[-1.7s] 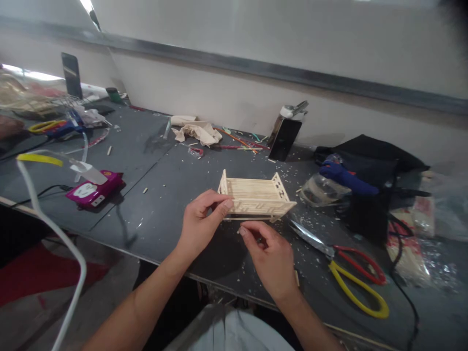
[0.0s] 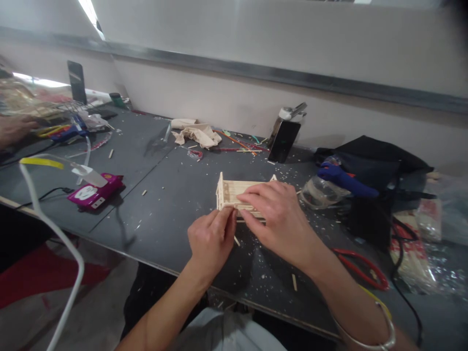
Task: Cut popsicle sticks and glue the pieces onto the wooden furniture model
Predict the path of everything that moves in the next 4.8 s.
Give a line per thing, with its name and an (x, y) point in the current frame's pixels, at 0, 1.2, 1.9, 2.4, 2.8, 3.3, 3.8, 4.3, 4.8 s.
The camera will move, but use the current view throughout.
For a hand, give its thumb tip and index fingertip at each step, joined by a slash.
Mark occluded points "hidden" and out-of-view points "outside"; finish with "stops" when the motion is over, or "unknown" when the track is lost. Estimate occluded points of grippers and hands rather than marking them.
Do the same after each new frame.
red and yellow handled scissors: (351, 261) (351, 261) (351, 261) (335, 263) (332, 282) (327, 325) (326, 325) (330, 326) (326, 328)
short wooden stick piece: hidden (229, 205) (246, 255) (262, 257) (278, 267) (288, 283) (293, 288) (295, 292) (290, 294)
left hand: (234, 214)/(233, 210) (233, 215)/(235, 213) (244, 253)/(248, 262) (264, 263)/(268, 259) (277, 265)/(282, 276) (290, 290)/(284, 295) (299, 297)/(291, 304) (293, 286)/(287, 303) (289, 290)/(283, 302)
right hand: (244, 208)/(238, 202) (241, 203)/(236, 209) (321, 237)/(310, 217) (350, 281)/(334, 251) unknown

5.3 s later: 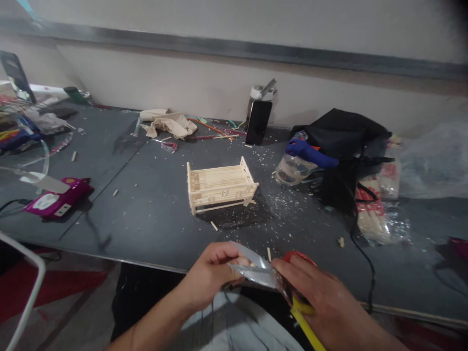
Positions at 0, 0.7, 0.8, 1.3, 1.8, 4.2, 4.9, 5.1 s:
red and yellow handled scissors: (285, 288) (288, 280) (288, 279) (285, 280) (286, 285) (285, 249) stops
blue hot glue gun: (311, 154) (311, 154) (311, 154) (311, 154) (311, 154) hidden (280, 282) (278, 281)
short wooden stick piece: hidden hidden hidden (250, 256) (251, 261) (218, 236) (222, 238) (222, 238)
left hand: (253, 264)/(247, 277) (253, 262)/(251, 270) (252, 255)/(254, 268) (252, 263)/(250, 261) (254, 265)/(251, 266) (214, 232)/(218, 239) (218, 233)/(221, 245) (218, 233)/(222, 245)
right hand: (295, 294)/(266, 270) (299, 283)/(271, 260) (301, 284)/(272, 261) (292, 282)/(268, 262) (302, 290)/(270, 265) unknown

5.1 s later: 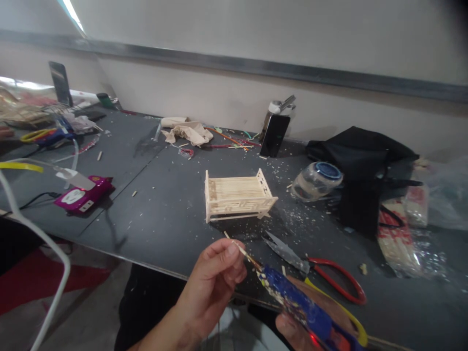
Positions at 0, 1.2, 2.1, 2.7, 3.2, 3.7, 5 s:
blue hot glue gun: (301, 305) (305, 306) (330, 202) (338, 170) (333, 172) stops
short wooden stick piece: (242, 251) (240, 254) (229, 249) (221, 233) (222, 223) (216, 219) (217, 210)
left hand: (238, 244)/(241, 257) (235, 253)/(244, 251) (230, 250)/(232, 250) (221, 236)/(222, 236) (222, 228)/(222, 222) (217, 225)/(216, 220) (210, 210)/(217, 180)
right hand: (273, 306)/(285, 325) (278, 307)/(280, 316) unknown

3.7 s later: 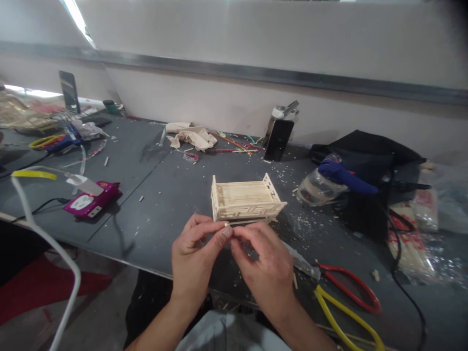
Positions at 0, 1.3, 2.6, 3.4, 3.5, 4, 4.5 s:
short wooden stick piece: (227, 225) (227, 215) (229, 211) hidden hidden hidden hidden
left hand: (228, 231)/(227, 226) (220, 215)/(227, 186) (225, 209)/(233, 200) (224, 210)/(231, 193) stops
right hand: (236, 237)/(229, 236) (234, 217)/(230, 217) (234, 216)/(233, 221) (244, 211)/(240, 201) (240, 211)/(236, 202) (240, 209)/(229, 204) (240, 208)/(229, 205)

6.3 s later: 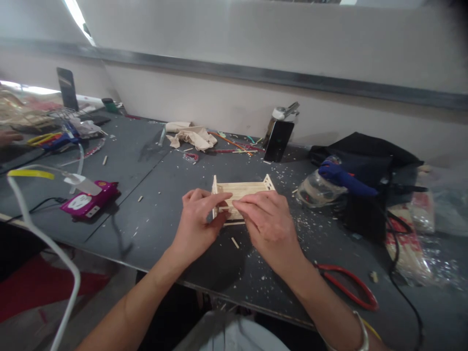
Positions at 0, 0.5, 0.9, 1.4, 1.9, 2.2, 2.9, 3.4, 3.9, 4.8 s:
left hand: (225, 210)/(233, 196) (224, 210)/(235, 198) (222, 213)/(235, 197) (223, 211)/(233, 196) (223, 211)/(231, 192) (221, 216)/(230, 191) (199, 233)/(201, 249) (207, 238)/(207, 253) (207, 238)/(208, 252) (224, 212)/(228, 209)
right hand: (243, 211)/(230, 205) (242, 211)/(228, 206) (242, 211)/(228, 205) (241, 211)/(230, 205) (242, 211)/(232, 203) (263, 218)/(256, 213) (240, 226)/(236, 211) (233, 214)/(229, 213) (240, 222)/(237, 221) (245, 213)/(239, 205)

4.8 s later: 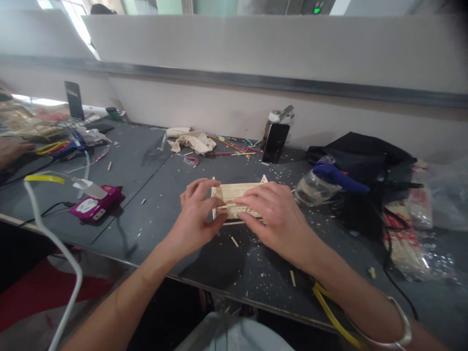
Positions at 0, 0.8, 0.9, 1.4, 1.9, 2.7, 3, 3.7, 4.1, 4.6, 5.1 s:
red and yellow handled scissors: (319, 289) (319, 289) (319, 289) (319, 289) (319, 289) (319, 289) (319, 289) (319, 289) (319, 289) (319, 289) (330, 280)
left hand: (223, 212)/(226, 208) (226, 210)/(229, 208) (227, 210)/(230, 208) (228, 209)/(231, 210) (228, 210)/(230, 212) (229, 211)/(231, 212) (228, 210)/(231, 212) (228, 218)/(231, 207) (228, 211)/(228, 208) (228, 210)/(229, 210) (211, 234)/(216, 232)
right hand: (242, 211)/(236, 204) (235, 207)/(225, 206) (236, 208)/(225, 206) (235, 207)/(226, 207) (234, 206)/(226, 208) (236, 207)/(226, 209) (236, 207)/(227, 210) (255, 219)/(242, 207) (261, 258)/(249, 248) (256, 253)/(247, 243) (320, 277)/(316, 281)

